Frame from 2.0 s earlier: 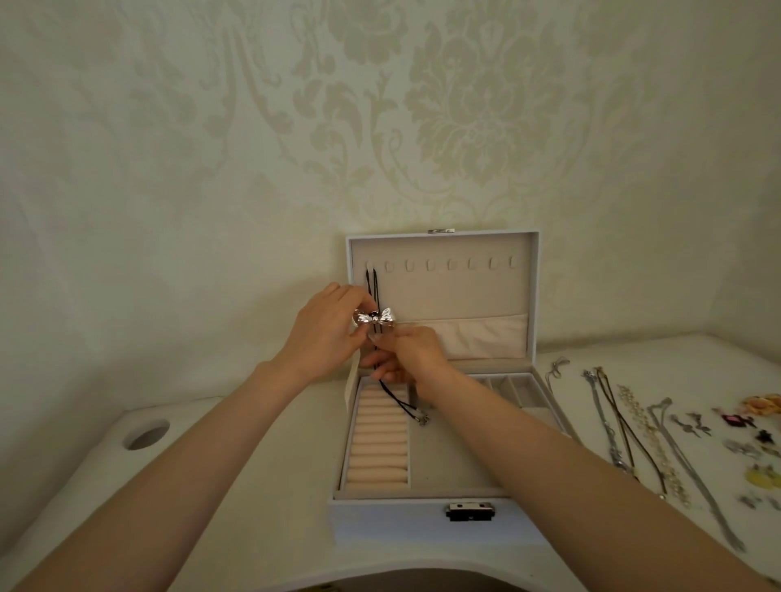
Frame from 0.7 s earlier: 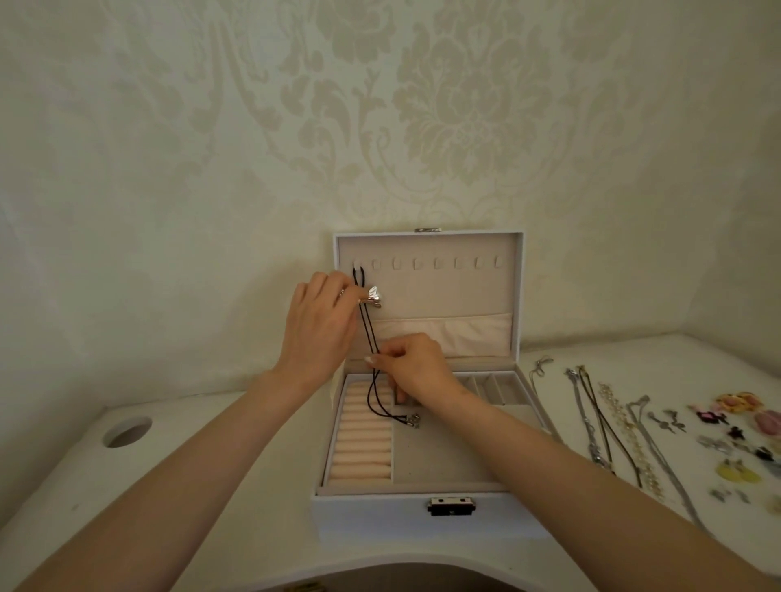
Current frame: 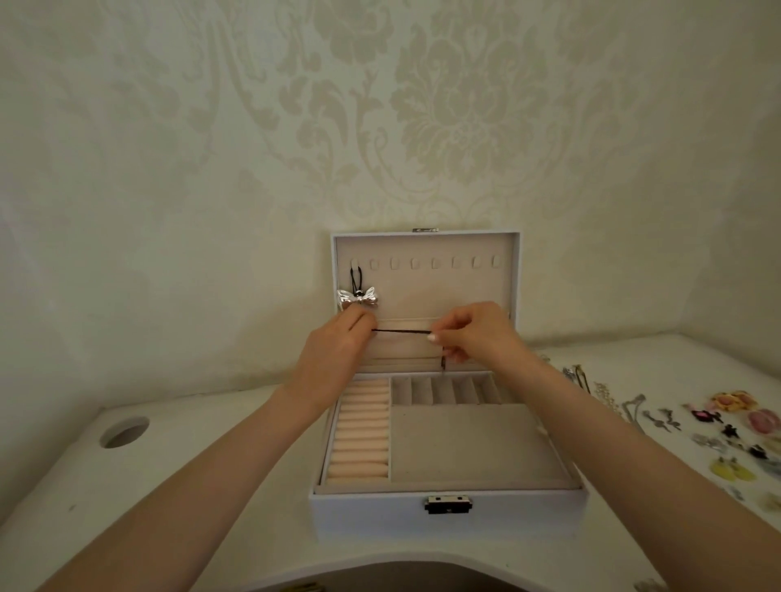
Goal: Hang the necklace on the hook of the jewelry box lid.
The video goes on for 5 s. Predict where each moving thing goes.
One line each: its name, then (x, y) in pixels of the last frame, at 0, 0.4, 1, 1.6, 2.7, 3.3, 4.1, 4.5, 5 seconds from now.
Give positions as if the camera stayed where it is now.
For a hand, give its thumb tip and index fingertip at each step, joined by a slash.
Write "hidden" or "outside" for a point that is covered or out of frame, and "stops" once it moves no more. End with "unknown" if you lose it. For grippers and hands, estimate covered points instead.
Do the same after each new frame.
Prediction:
thick silver chain necklace: (635, 410) (635, 410) (635, 410) (635, 410) (635, 410) (685, 476) (683, 413) (679, 348) (576, 305)
left hand: (373, 331)/(373, 333) (365, 330)/(372, 323) (380, 328)/(377, 336) (367, 345)/(374, 333) (561, 385)/(567, 370) (559, 380)/(569, 383) (648, 396)/(642, 364) (611, 322)/(632, 324) (520, 285)/(530, 298)
right hand: (430, 337)/(432, 337) (452, 304)/(446, 305) (434, 345)/(426, 333) (448, 322)/(432, 319) (593, 426)/(592, 417) (638, 447)/(668, 433) (661, 364)/(664, 363) (625, 315)/(623, 312) (573, 310)/(567, 315)

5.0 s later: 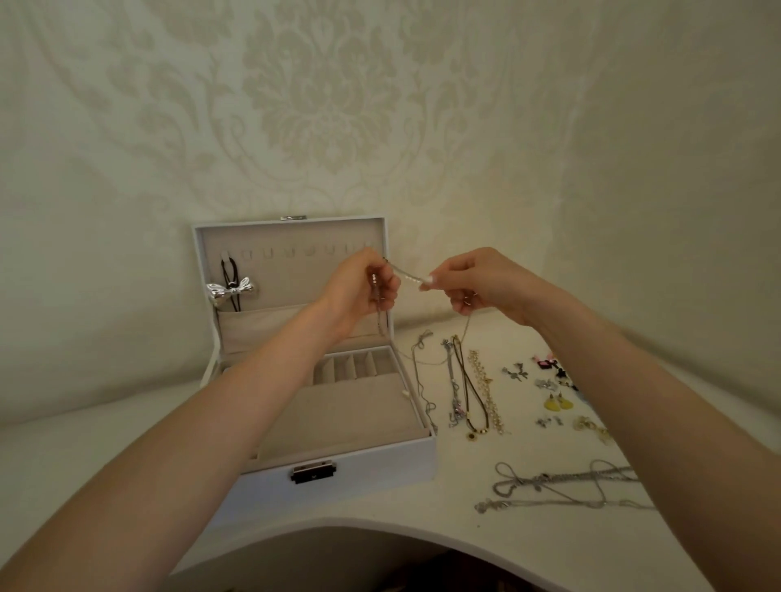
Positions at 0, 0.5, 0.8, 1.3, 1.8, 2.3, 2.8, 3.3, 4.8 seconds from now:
thick silver chain necklace: (409, 277) (365, 301) (359, 308) (319, 290) (296, 293) (281, 309) (256, 267) (252, 268) (272, 276)
left hand: (382, 265)/(387, 276) (378, 267)/(380, 254) (370, 265)/(384, 305) (326, 279)/(346, 264) (292, 264)/(309, 275) (280, 282)/(283, 291) (230, 248)/(223, 252) (221, 243)/(219, 246) (265, 324)/(259, 316)
right hand: (425, 284)/(422, 289) (395, 299)/(396, 304) (372, 295)/(369, 292) (322, 289)/(318, 293) (298, 308)/(301, 313) (298, 270)/(291, 279) (265, 244)/(268, 254) (261, 243)/(270, 251) (287, 296)/(292, 294)

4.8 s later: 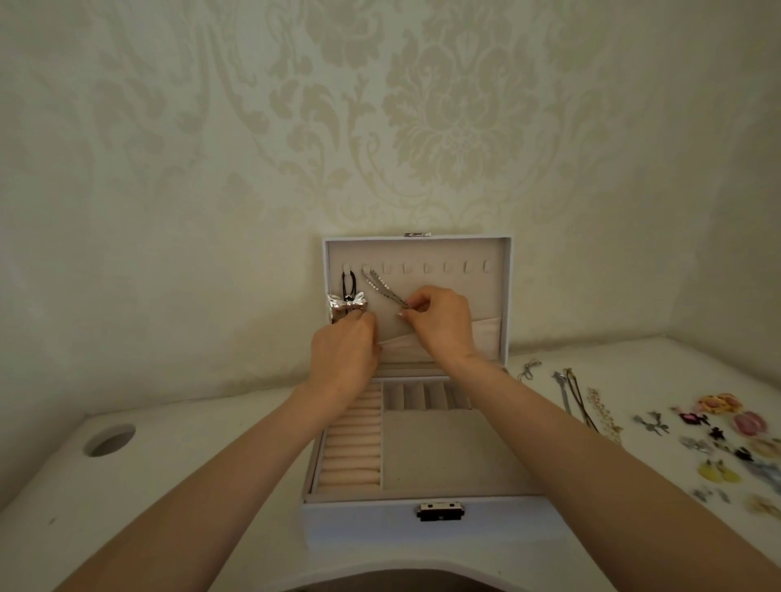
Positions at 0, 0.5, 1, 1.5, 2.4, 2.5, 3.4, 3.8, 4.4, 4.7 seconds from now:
thick silver chain necklace: (386, 290) (370, 296) stops
thin silver necklace with ribbon pendant: (528, 370) (528, 370) (528, 370) (528, 370) (528, 370) (590, 441) (552, 360) (541, 347) (528, 350) (522, 335)
left hand: (377, 338)/(370, 329) (378, 323)/(371, 322) (452, 355)/(450, 351) (530, 389)/(527, 387) (524, 390)/(527, 394) (523, 390)/(526, 394) (528, 375)/(540, 374) (506, 337)/(522, 356) (473, 330)/(477, 324) (483, 341)/(485, 329)
right hand: (399, 312)/(403, 310) (401, 315)/(391, 314) (492, 350)/(477, 345) (523, 435)/(543, 427) (545, 447)/(544, 433) (546, 477)/(539, 450) (535, 310)/(543, 314) (537, 307)/(544, 294) (507, 336)/(502, 331) (508, 315)/(503, 306)

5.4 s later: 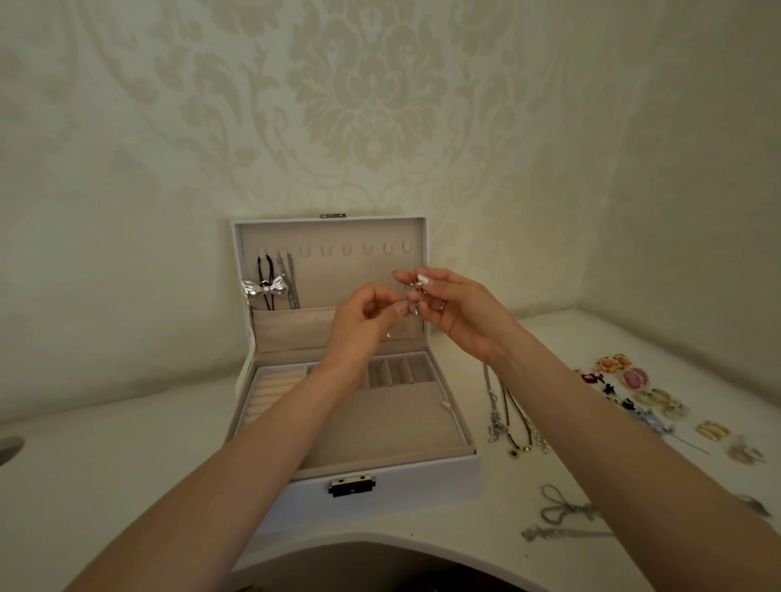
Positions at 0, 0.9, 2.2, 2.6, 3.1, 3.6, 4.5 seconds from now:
thin silver necklace with ribbon pendant: (411, 300) (331, 301) (313, 300) (318, 299) (321, 298) (331, 293) (304, 283)
left hand: (403, 304)/(405, 302) (340, 276)/(339, 273) (322, 273)/(320, 277) (328, 288)/(326, 285) (324, 290)/(321, 286) (326, 291)/(321, 289) (298, 251)/(295, 259)
right hand: (418, 285)/(413, 275) (375, 285)/(366, 286) (329, 298)/(342, 293) (335, 310)/(333, 306) (341, 293)/(341, 301) (356, 281)/(351, 267) (311, 270)/(310, 272)

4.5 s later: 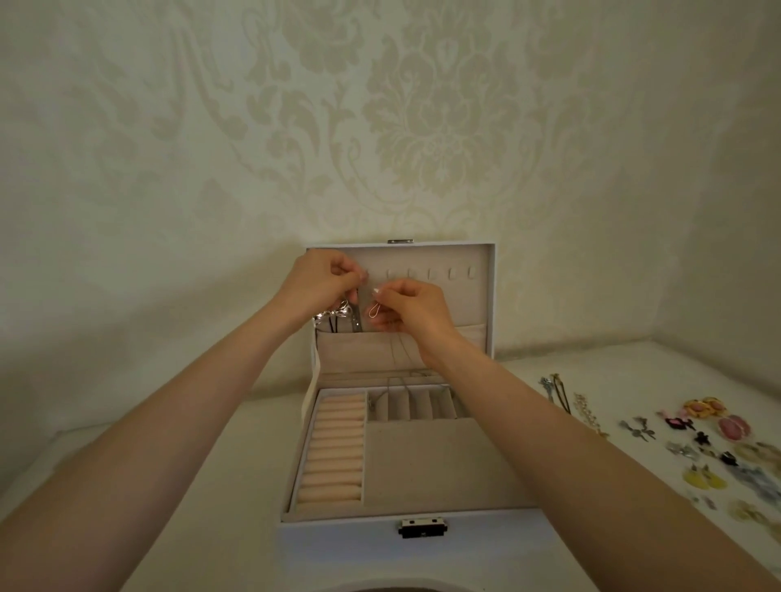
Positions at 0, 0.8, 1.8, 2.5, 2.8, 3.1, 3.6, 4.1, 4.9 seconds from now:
left hand: (364, 275)/(362, 283) (359, 267)/(360, 290) (367, 300)/(363, 303) (367, 353)/(377, 338) (360, 370)/(378, 340) (369, 358)/(377, 330) (377, 369)/(374, 362) (382, 354)/(384, 334) (443, 375)/(446, 364)
right hand: (376, 295)/(376, 297) (376, 290)/(374, 295) (383, 343)/(383, 346) (398, 348)/(400, 359) (422, 307)/(421, 314) (448, 263)/(442, 272) (410, 286)/(408, 290) (408, 333)/(399, 327) (477, 360)/(463, 355)

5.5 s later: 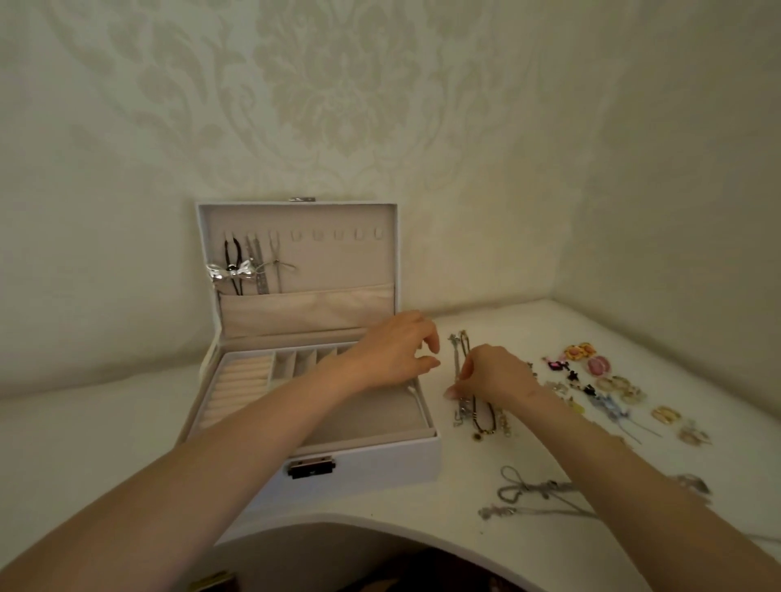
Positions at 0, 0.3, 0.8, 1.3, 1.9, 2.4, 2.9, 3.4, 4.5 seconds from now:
silver necklace with small charms: (458, 385) (456, 386) (453, 373) (439, 329) (421, 303) (409, 283) (348, 249) (314, 285) (273, 263)
left hand: (441, 357)/(437, 345) (428, 348)/(429, 349) (437, 358)/(443, 333) (415, 303)/(422, 312) (406, 284)/(419, 314) (393, 271)/(409, 285) (334, 222)/(344, 248) (334, 289)/(334, 303) (279, 232)/(278, 235)
right hand: (441, 393)/(465, 382) (446, 393)/(457, 388) (439, 343)/(444, 344) (438, 328)/(430, 307) (429, 295)/(424, 271) (413, 292)/(404, 261) (379, 274)/(374, 282) (340, 237)/(339, 254) (313, 219)/(318, 234)

